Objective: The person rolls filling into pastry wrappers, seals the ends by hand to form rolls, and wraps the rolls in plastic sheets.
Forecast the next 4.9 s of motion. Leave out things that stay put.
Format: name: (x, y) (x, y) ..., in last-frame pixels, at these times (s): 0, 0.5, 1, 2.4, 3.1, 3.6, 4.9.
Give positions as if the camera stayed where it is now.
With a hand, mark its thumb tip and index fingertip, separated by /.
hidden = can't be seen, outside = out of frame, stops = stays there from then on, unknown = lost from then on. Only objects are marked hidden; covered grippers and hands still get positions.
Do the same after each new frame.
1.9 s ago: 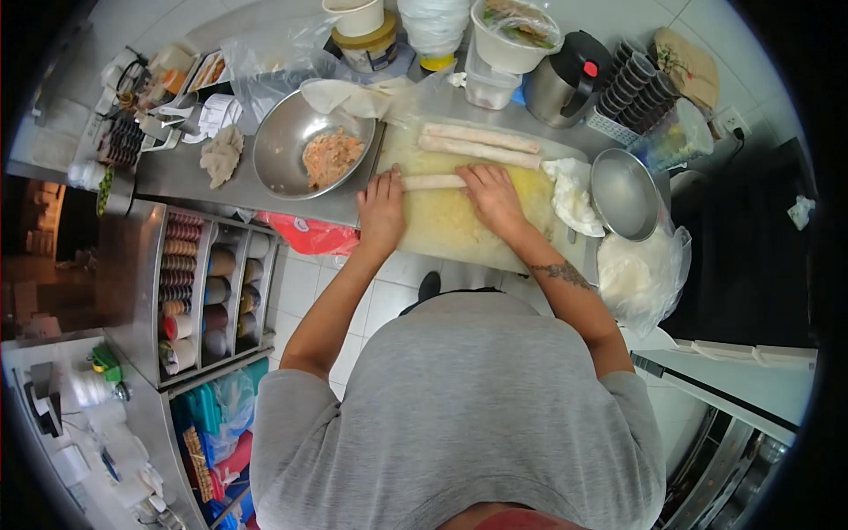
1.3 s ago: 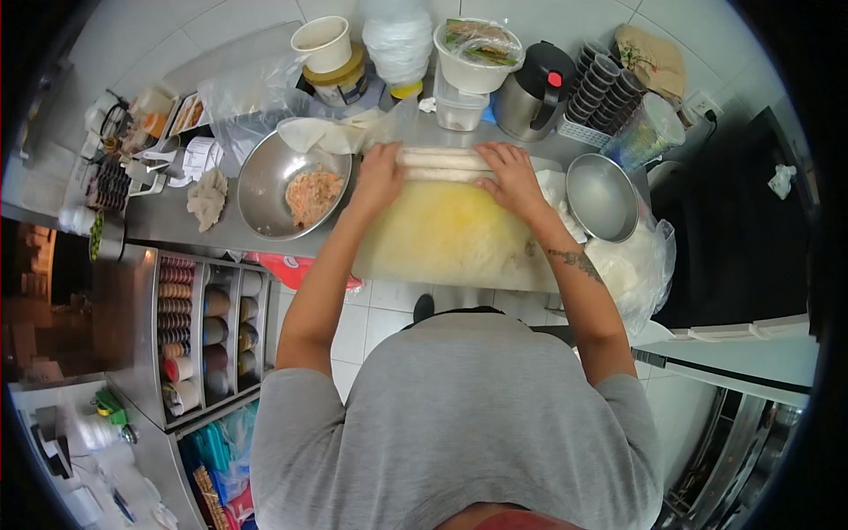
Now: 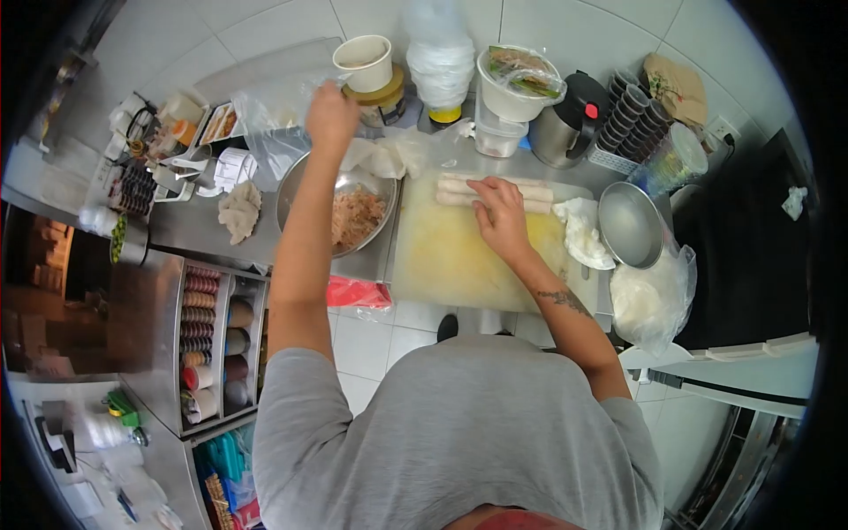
clear plastic sheet with blue print: (285, 122) (316, 96) (437, 233) (484, 290) (503, 241) (497, 226) (489, 228)
left hand: (359, 101)/(344, 96) (257, 59)/(255, 50) (369, 151)/(362, 168) (413, 261)/(411, 247) (480, 135)/(486, 122) (426, 228)/(430, 213) (449, 160)/(456, 155)
right hand: (478, 206)/(472, 184) (455, 197)/(457, 167) (486, 221)/(497, 206) (523, 268)/(528, 249) (534, 260)/(536, 234) (541, 257)/(551, 232) (492, 237)/(491, 218)

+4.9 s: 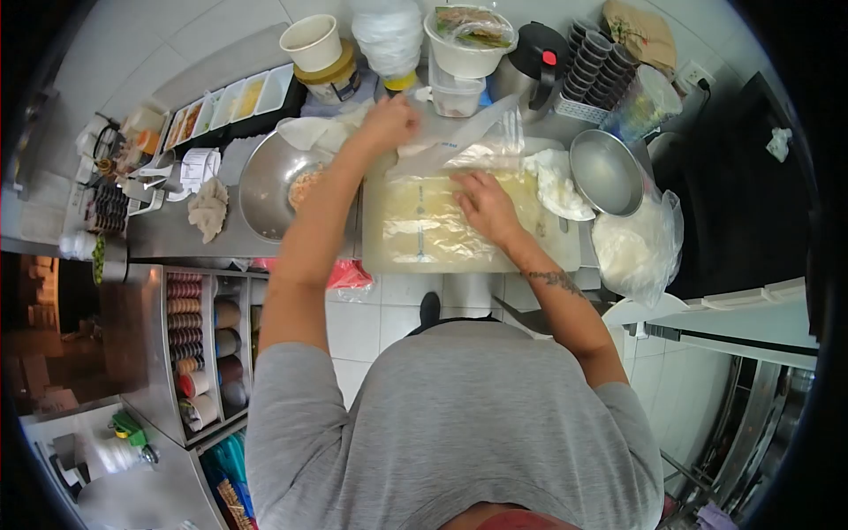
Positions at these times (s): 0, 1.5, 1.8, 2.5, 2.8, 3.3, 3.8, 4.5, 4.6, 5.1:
white filled pastry roll: hidden (339, 76) (389, 162) (471, 230) (467, 227) (464, 226) (468, 229) (455, 233) (455, 232) (465, 232)
left hand: (407, 126)/(414, 119) (325, 61)/(310, 49) (321, 139)/(341, 105) (431, 246)/(436, 225) (426, 244)/(431, 223) (425, 244)/(430, 224) (422, 240)/(429, 223) (386, 240)/(389, 214) (376, 246)/(378, 227) (415, 229)/(421, 212)
right hand: (460, 197)/(456, 178) (483, 102)/(487, 58) (450, 218)/(440, 165) (509, 242)/(498, 222) (509, 234)/(502, 222) (502, 236)/(503, 222) (511, 245)/(509, 225) (517, 245)/(517, 218) (517, 251)/(519, 220) (510, 243)/(506, 225)

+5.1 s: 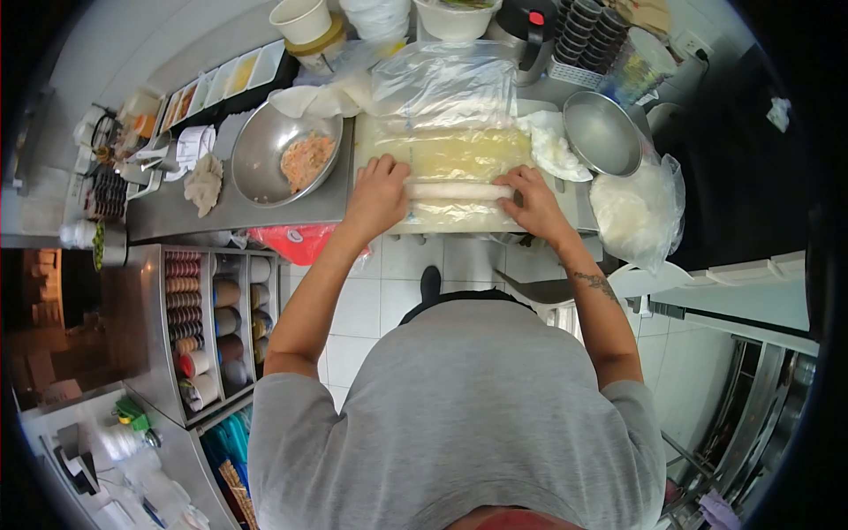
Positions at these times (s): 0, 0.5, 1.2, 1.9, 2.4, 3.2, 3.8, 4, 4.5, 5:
white filled pastry roll: (457, 192) (440, 190) (461, 195) (458, 193) (441, 191) (444, 191) (449, 172) (449, 184) stops
clear plastic sheet with blue print: (448, 139) (448, 139) (448, 139) (448, 139) (448, 139) (441, 139) (445, 119) (445, 130) (449, 140) (449, 139)
left hand: (405, 188)/(410, 170) (596, 183)/(591, 162) (412, 205)/(416, 189) (408, 221)/(410, 214) (394, 218)/(385, 179) (393, 208)/(390, 202) (398, 170)/(388, 165) (395, 176)/(388, 174) (397, 179)/(392, 175) (407, 191)/(414, 185)
right hand: (503, 202)/(498, 183) (500, 205)/(501, 178) (502, 209)/(494, 188) (537, 193)/(524, 169) (495, 199)/(488, 179) (499, 240)/(489, 196) (505, 160)/(505, 161) (508, 165)/(507, 161) (498, 200)/(496, 178) (479, 206)/(475, 183)

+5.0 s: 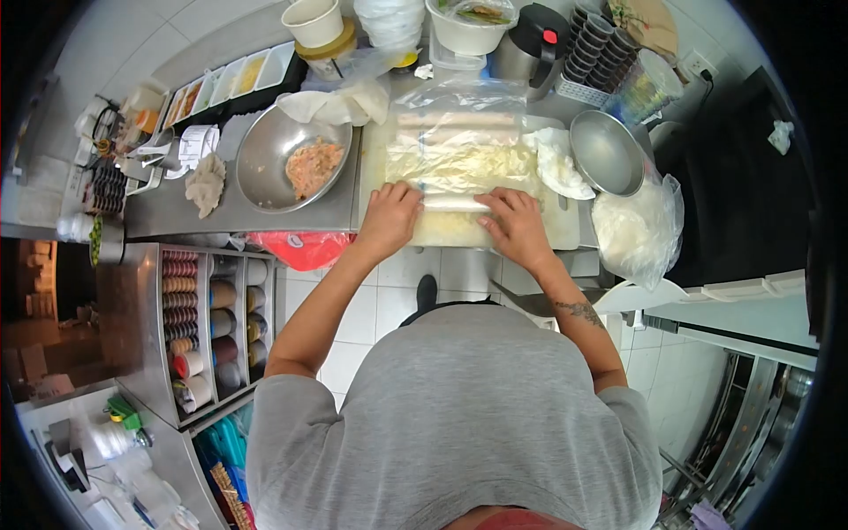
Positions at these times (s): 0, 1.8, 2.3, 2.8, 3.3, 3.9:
white filled pastry roll: (452, 203) (470, 207) stops
white filled pastry roll: (458, 121) hidden (462, 178) (470, 189) (464, 192) (465, 196)

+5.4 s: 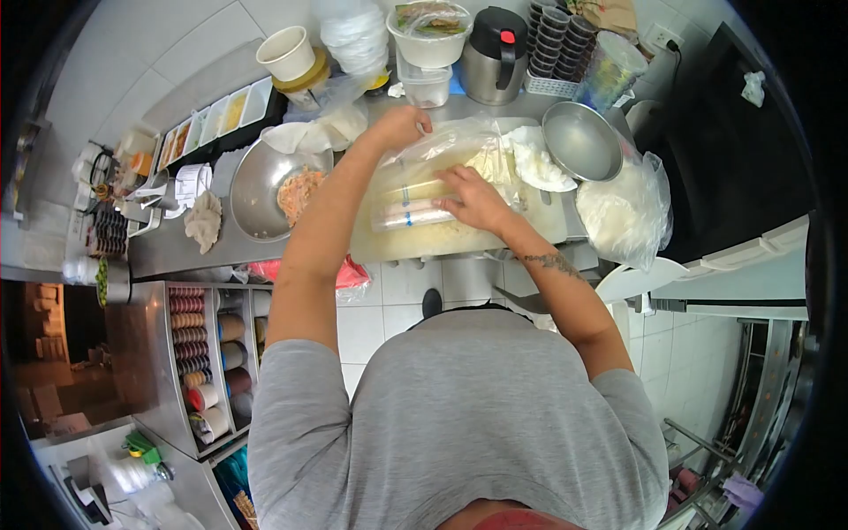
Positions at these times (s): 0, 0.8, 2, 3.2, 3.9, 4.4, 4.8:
white filled pastry roll: hidden hidden (426, 190) (432, 193) (437, 175) stops
white filled pastry roll: (435, 216) (442, 214) (442, 214) (437, 216) (439, 188) stops
white filled pastry roll: (432, 205) (438, 202) (438, 202) (434, 205) (438, 181) stops
left hand: (413, 137)/(429, 130) (330, 87)/(331, 81) (372, 184)/(371, 170) (408, 183)/(411, 153) (418, 204)/(419, 172) (425, 216)/(423, 178) (430, 205)/(430, 164)
right hand: (436, 207)/(436, 177) (437, 143)/(431, 132) (462, 189)/(455, 178) (443, 230)/(434, 181) (449, 173)/(472, 180) (454, 168)/(464, 163) (448, 198)/(441, 163)

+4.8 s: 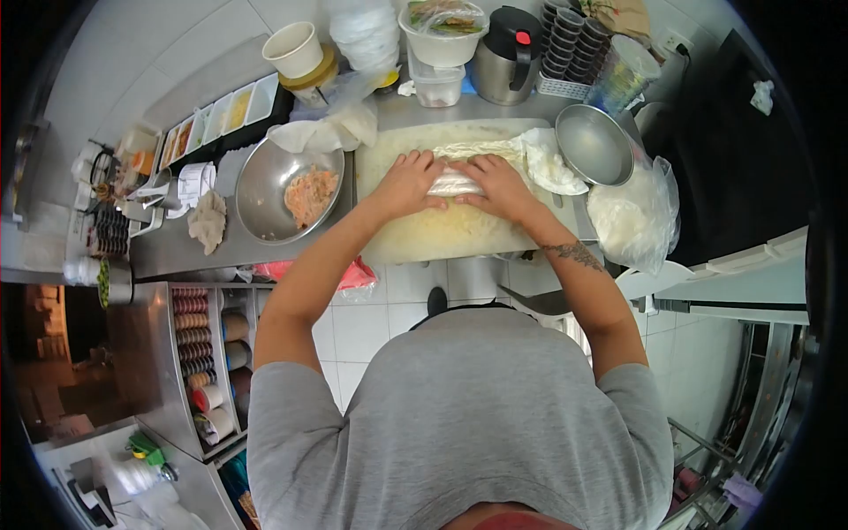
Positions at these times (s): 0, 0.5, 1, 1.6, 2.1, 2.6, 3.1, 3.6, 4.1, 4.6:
white filled pastry roll: (452, 176) (456, 157) (510, 247) (582, 360) (600, 353) (606, 293) (478, 138) (450, 150) (443, 176) (448, 156)
white filled pastry roll: (452, 189) (459, 168) (514, 252) (580, 362) (594, 355) (595, 294) (476, 151) (449, 170) (442, 186) (448, 174)
white filled pastry roll: (452, 183) (457, 162) (514, 251) (585, 364) (601, 357) (606, 297) (478, 145) (449, 159) (443, 180) (448, 165)
clear plastic sheet with blue print: (453, 174) (456, 164) (510, 251) (579, 363) (596, 355) (601, 293) (476, 144) (449, 156) (445, 165) (448, 164)
left hand: (442, 207)/(443, 165) (455, 159)/(447, 143) (502, 254)/(495, 235) (583, 365)/(578, 351) (609, 352)/(601, 340) (564, 325)/(577, 298) (443, 166)/(450, 147) (443, 128)/(444, 126) (442, 131)/(444, 128) (415, 154)/(426, 137)
right hand: (461, 200)/(454, 164) (474, 178)/(467, 176) (523, 238)/(510, 233) (601, 350)/(589, 344) (627, 345)/(608, 335) (640, 297)/(621, 276) (501, 145)/(498, 120) (461, 163)/(466, 140) (465, 193)/(462, 171) (466, 170)/(457, 145)

